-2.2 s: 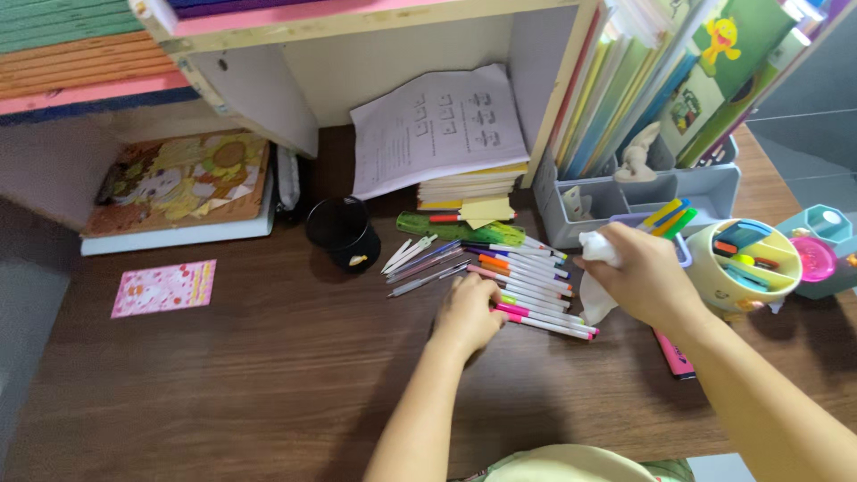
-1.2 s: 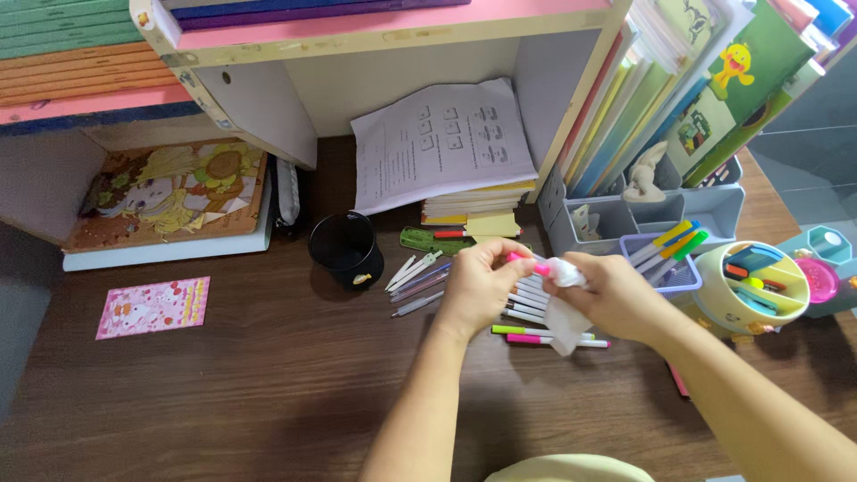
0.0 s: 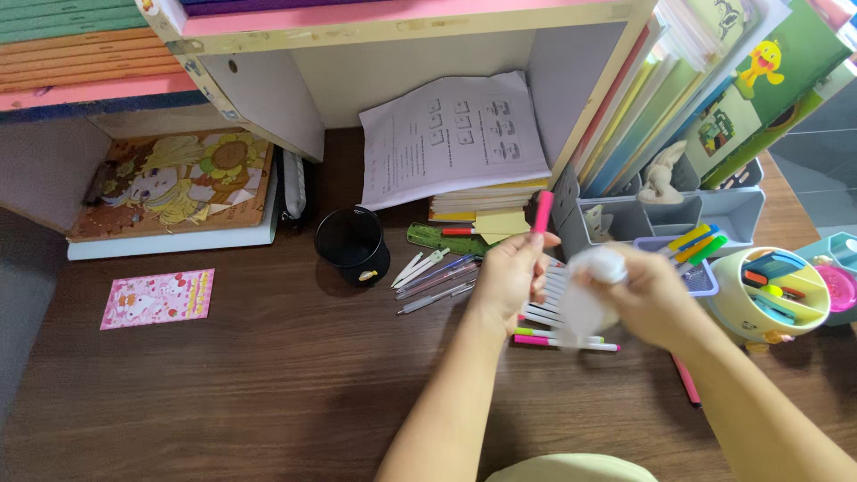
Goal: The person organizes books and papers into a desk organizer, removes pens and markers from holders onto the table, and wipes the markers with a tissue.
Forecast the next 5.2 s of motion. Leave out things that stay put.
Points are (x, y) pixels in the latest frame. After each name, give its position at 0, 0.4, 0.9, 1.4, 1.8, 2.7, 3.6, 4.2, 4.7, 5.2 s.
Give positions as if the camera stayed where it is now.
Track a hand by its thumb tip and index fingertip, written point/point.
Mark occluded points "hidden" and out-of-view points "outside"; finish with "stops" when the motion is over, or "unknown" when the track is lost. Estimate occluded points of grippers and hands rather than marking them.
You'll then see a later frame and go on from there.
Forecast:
white tissue: (588, 295) (601, 289) (604, 283) (577, 273) (576, 293) (570, 328) (551, 317) (546, 305) (559, 296) (575, 297)
white marker with pink cap: (538, 234) (558, 244) (583, 256) (559, 208) (554, 252) (534, 305) (523, 319) (537, 294) (549, 273) (510, 257)
left hand: (535, 236)/(551, 244) (565, 288)/(575, 281) (588, 270)/(600, 290) (573, 215)/(561, 213) (555, 245)/(548, 245) (521, 299)/(513, 298) (510, 319)/(501, 321) (529, 297)/(521, 285) (550, 276)/(545, 269) (480, 250)/(486, 244)
right hand: (580, 282)/(574, 278) (596, 261)/(593, 264) (606, 252)/(589, 257) (570, 251)/(562, 241) (558, 277)/(561, 277) (552, 314)/(555, 304) (570, 321)/(546, 286) (572, 302)/(549, 274) (573, 292)/(560, 264) (567, 275)/(574, 263)

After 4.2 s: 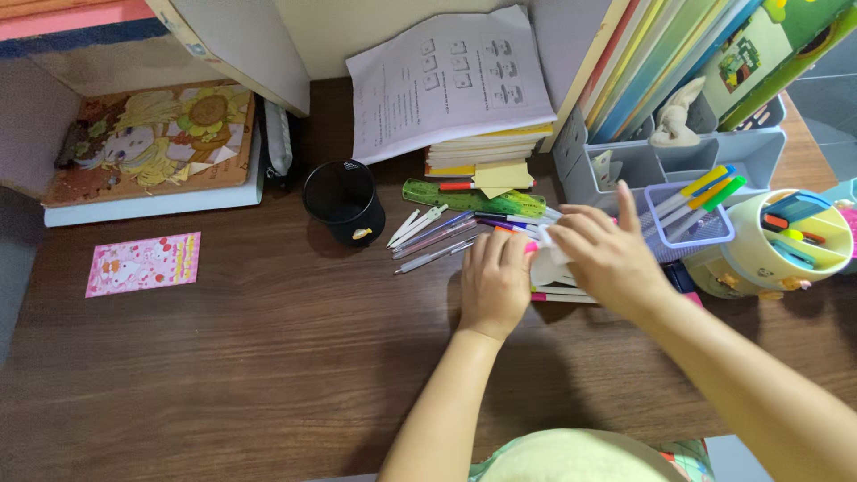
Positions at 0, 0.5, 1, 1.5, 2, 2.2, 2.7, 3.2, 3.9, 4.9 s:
white tissue: (550, 260) (564, 248) (582, 247) (584, 307) (595, 256) (595, 254) (635, 286) (662, 333) (623, 304) (603, 283)
white marker with pink cap: (541, 246) (553, 222) (512, 206) (521, 220) (550, 227) (568, 225) (609, 173) (752, 159) (698, 190) (698, 190)
white marker with magenta cap: (564, 299) (564, 299) (564, 299) (564, 299) (564, 299) (564, 299) (564, 299) (564, 299) (564, 299) (564, 271)
left hand: (532, 251)/(524, 238) (555, 228)/(550, 221) (482, 201)/(487, 195) (514, 201)/(523, 197) (558, 227)/(555, 214) (566, 224)/(562, 224) (609, 184)/(596, 174) (715, 191)/(707, 171) (552, 283)/(541, 271) (524, 291)/(524, 283)
right hand: (577, 256)/(553, 227) (579, 244)/(566, 214) (574, 225)/(581, 212) (568, 285)/(568, 272) (588, 221)/(584, 207) (597, 204)/(587, 199) (636, 244)/(627, 242) (645, 308)/(659, 282) (621, 282)/(622, 262) (593, 254)/(594, 217)

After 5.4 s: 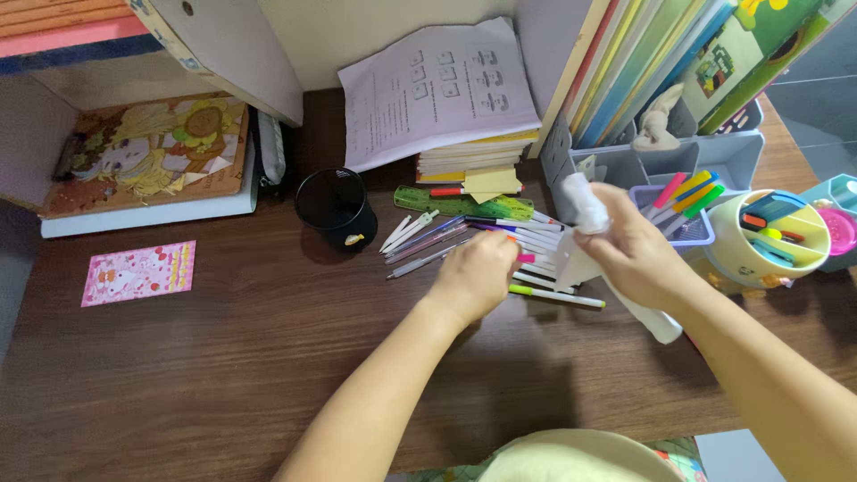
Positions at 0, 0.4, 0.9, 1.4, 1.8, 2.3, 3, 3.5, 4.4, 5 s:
white tissue: (587, 248) (553, 215) (554, 169) (579, 210) (574, 234) (602, 271) (607, 217) (606, 228) (608, 202) (640, 229)
white marker with magenta cap: (537, 258) (529, 212) (526, 161) (518, 150) (483, 148) (534, 152) (569, 196) (552, 197) (558, 182) (552, 175)
left hand: (507, 261)/(510, 262) (531, 217)/(527, 210) (527, 164)/(527, 160) (510, 140)/(513, 142) (485, 132)/(495, 134) (534, 158)/(547, 170) (559, 192)/(556, 200) (555, 200)/(548, 194) (558, 188)/(553, 195) (556, 180)/(546, 181)
right hand: (581, 238)/(585, 193) (563, 223)/(558, 202) (562, 187)/(554, 159) (545, 176)/(546, 157) (539, 193)/(538, 188) (555, 237)/(563, 231) (597, 159)/(583, 165) (586, 180)/(576, 174) (596, 149)/(598, 138) (676, 117)/(630, 173)

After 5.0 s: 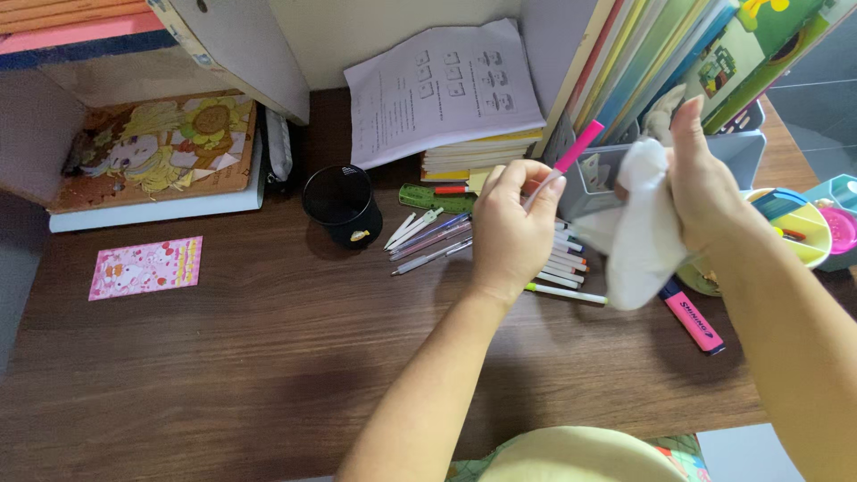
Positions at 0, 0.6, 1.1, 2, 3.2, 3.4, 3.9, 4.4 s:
white tissue: (640, 228) (804, 234) (788, 272) (797, 239) (803, 234) (797, 234) (802, 239) (799, 243)
white marker with magenta cap: (558, 169) (723, 177) (701, 211) hidden hidden hidden hidden hidden
left hand: (560, 178)/(549, 178) (696, 194)/(692, 182) (645, 247)/(655, 222) (675, 193)/(672, 186) (703, 189)/(709, 178) (702, 186)/(709, 177) (700, 197)/(697, 181) (700, 182)/(701, 178)
right hand: (675, 118)/(630, 173) (805, 139)/(790, 138) (732, 186)/(738, 169) (721, 211)/(698, 174) (733, 172)/(730, 163) stops

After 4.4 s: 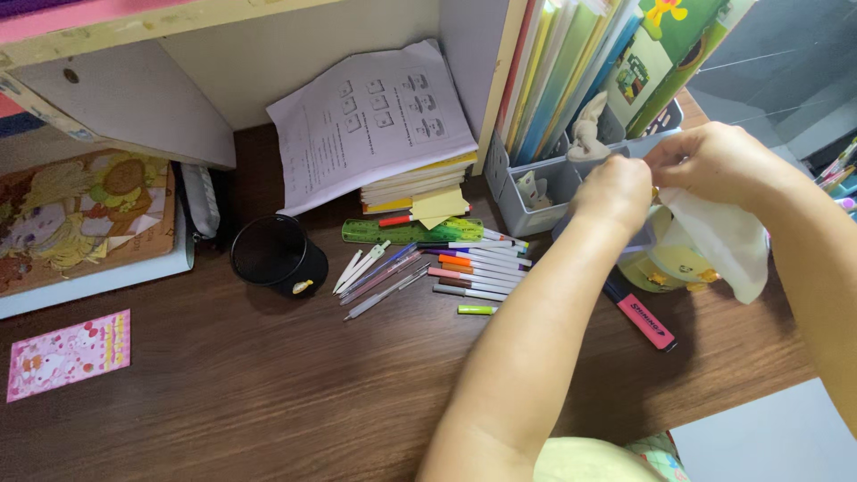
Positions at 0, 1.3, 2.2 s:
white tissue: (723, 240) (731, 224) (524, 316)
left hand: (628, 188)/(629, 183) (615, 189)/(622, 156) (481, 318)/(472, 310)
right hand: (659, 179)/(648, 169) (664, 156)/(666, 119) (501, 275)/(490, 264)

